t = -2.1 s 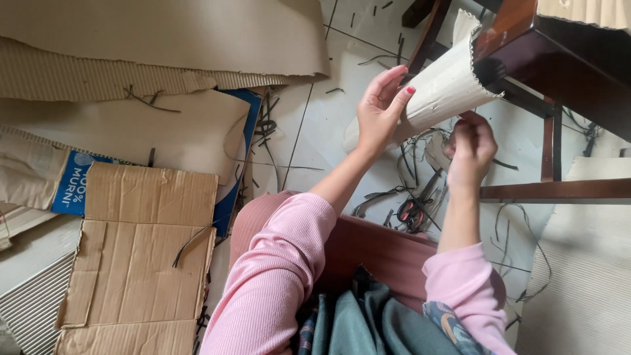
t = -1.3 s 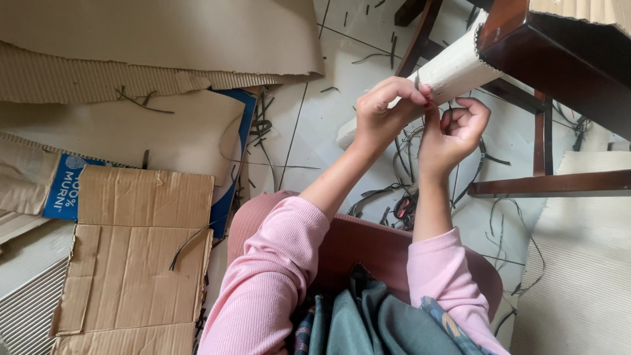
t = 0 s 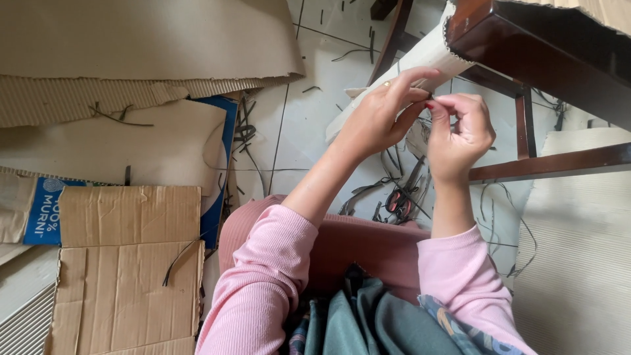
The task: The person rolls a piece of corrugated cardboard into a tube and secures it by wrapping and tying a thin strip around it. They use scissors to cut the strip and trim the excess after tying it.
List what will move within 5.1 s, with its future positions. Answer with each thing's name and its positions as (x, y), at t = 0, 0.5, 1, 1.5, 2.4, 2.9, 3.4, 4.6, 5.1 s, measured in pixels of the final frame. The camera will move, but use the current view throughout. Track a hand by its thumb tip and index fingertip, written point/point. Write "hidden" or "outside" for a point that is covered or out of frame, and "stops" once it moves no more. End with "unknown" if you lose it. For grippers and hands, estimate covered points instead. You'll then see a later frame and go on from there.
white corrugated cardboard tube: (409, 71) (421, 73) (413, 83) (400, 77) stops
thin dark tying strip: (429, 98) (424, 98) (409, 110) (406, 88) (409, 86) (410, 84) (412, 85) (410, 79) (416, 85)
left hand: (425, 103)/(440, 72) (417, 97)/(418, 64) (398, 105)/(394, 108) (417, 102)/(412, 97) (417, 104)/(415, 95) (406, 90)/(390, 74) (385, 74)/(367, 82) (395, 67)/(372, 74) (410, 83)/(410, 79)
right hand: (435, 95)/(439, 99) (431, 105)/(428, 101) (418, 108)/(412, 111) (428, 97)/(421, 102) (423, 90)/(419, 89) (434, 88)/(431, 89) (505, 110)/(510, 96) (424, 91)/(427, 97) (419, 94)/(422, 99)

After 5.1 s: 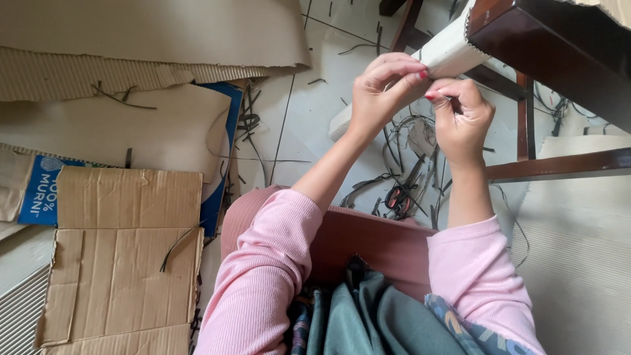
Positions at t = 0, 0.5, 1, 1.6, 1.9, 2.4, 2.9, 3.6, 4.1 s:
left hand: (422, 77)/(422, 72) (423, 81)/(424, 72) (421, 77)/(421, 69) (427, 78)/(420, 83) (426, 81)/(414, 87) (427, 86)/(424, 88) (421, 77)/(421, 83) (415, 73)/(412, 80) (371, 148)/(369, 133)
right hand: (431, 88)/(434, 93) (429, 93)/(433, 96) (427, 94)/(432, 99) (422, 99)/(431, 106) (434, 82)/(431, 91) (432, 77)/(442, 80) (435, 82)/(430, 87) (463, 89)/(450, 86) (439, 159)/(436, 154)

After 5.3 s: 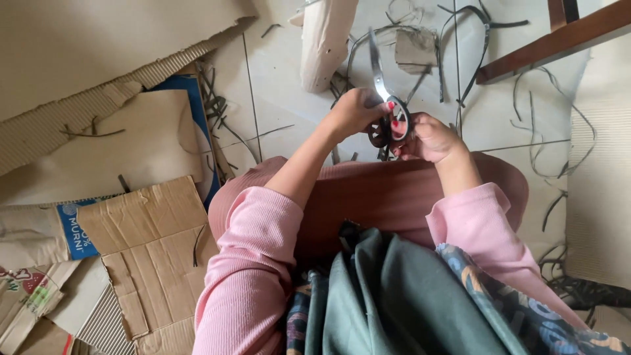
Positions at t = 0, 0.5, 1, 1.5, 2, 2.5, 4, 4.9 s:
scissors with black and red handles: (385, 101) (377, 111) (385, 117) (345, 79) (366, 95) (367, 126) (336, 162) (330, 164)
left hand: (390, 104)/(379, 114) (380, 101)/(367, 103) (315, 29)/(286, 1) (308, 15)/(308, 16) (300, 17)/(292, 10) (318, 16)/(309, 20) (315, 120)/(294, 105) (314, 120)/(305, 109)
right hand: (388, 121)/(396, 134) (376, 126)/(386, 119) (390, 161)/(384, 153) (359, 131)/(367, 120) (381, 137)/(387, 139) (398, 166)/(375, 160) (351, 170)/(351, 161) (342, 110)/(339, 116)

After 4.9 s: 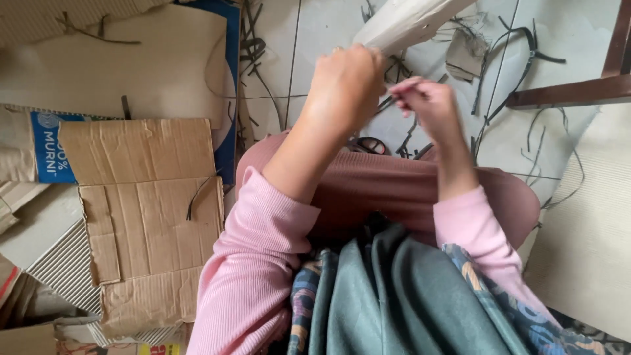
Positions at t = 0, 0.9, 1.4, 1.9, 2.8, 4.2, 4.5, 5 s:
thin dark tying strip: (386, 99) (436, 36) (449, 56) (478, 68) (459, 71) outside (397, 33) (417, 42)
left hand: (377, 95)/(371, 81) (454, 26)/(445, 27) (471, 46)/(451, 63) (459, 54)/(452, 59) (466, 64)/(451, 67) outside (347, 43)/(362, 39) (422, 51)/(418, 53)
right hand: (401, 93)/(396, 99) (459, 117)/(464, 112) (460, 111)/(457, 109) (554, 103)/(535, 106) (467, 83)/(471, 76) (470, 18)/(469, 18) (433, 74)/(436, 69) (418, 81)/(418, 82)

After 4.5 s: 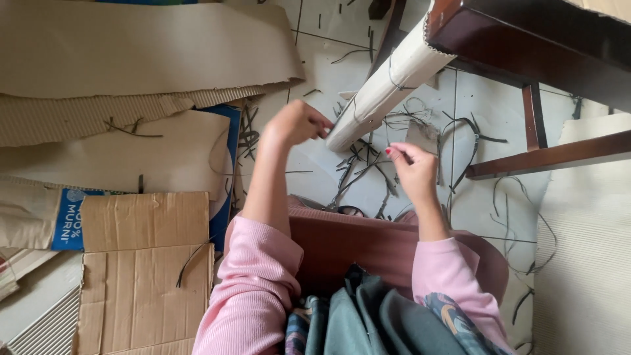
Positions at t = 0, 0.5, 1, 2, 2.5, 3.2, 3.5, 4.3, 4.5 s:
thin dark tying strip: (357, 120) (372, 126) (369, 121) (363, 125) (367, 122) (378, 113) stops
left hand: (320, 128)/(332, 125) (377, 132)/(375, 134) (388, 137)/(383, 132) (371, 143)/(368, 141) (373, 132)/(366, 122) (358, 111)/(351, 103) (347, 109)/(335, 101) (366, 108)/(371, 123) (361, 102)/(368, 118)
right hand: (389, 148)/(391, 144) (376, 153)/(377, 154) (375, 145)/(375, 148) (367, 129)/(367, 136) (380, 137)/(379, 138) (425, 129)/(421, 136) (421, 121)/(421, 131) (377, 124)/(375, 127) (384, 117)/(383, 122)

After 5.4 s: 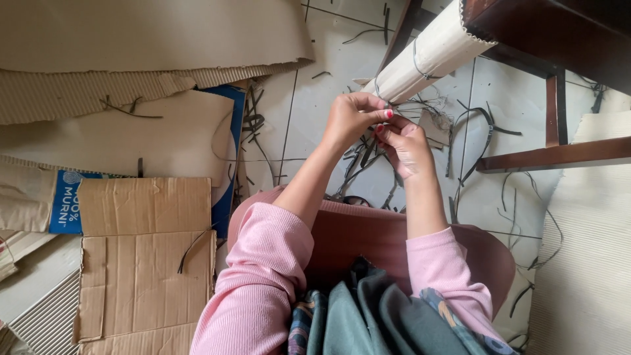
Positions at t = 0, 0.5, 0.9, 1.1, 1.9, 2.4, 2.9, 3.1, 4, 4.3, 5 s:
scissors with black and red handles: (353, 200) (353, 200) (353, 200) (353, 200) (353, 200) (353, 200) (353, 200) (343, 194) (370, 172) (391, 179) (385, 138)
left hand: (394, 115)/(386, 107) (382, 113)/(383, 104) (379, 117)/(389, 103) (379, 113)/(383, 108) (354, 93)/(363, 94) (359, 121)/(371, 123) (357, 120)/(372, 125) (361, 119)/(370, 125) (350, 113)/(364, 115) (347, 111)/(362, 110) (349, 114)/(362, 116)
right hand: (373, 126)/(379, 116) (384, 112)/(386, 110) (384, 121)/(387, 108) (386, 123)/(386, 110) (392, 146)/(389, 141) (385, 153)/(381, 153) (334, 226)/(336, 217) (339, 209)/(347, 197) (373, 192)/(381, 186) (400, 181)/(392, 198) (403, 159)/(381, 160)

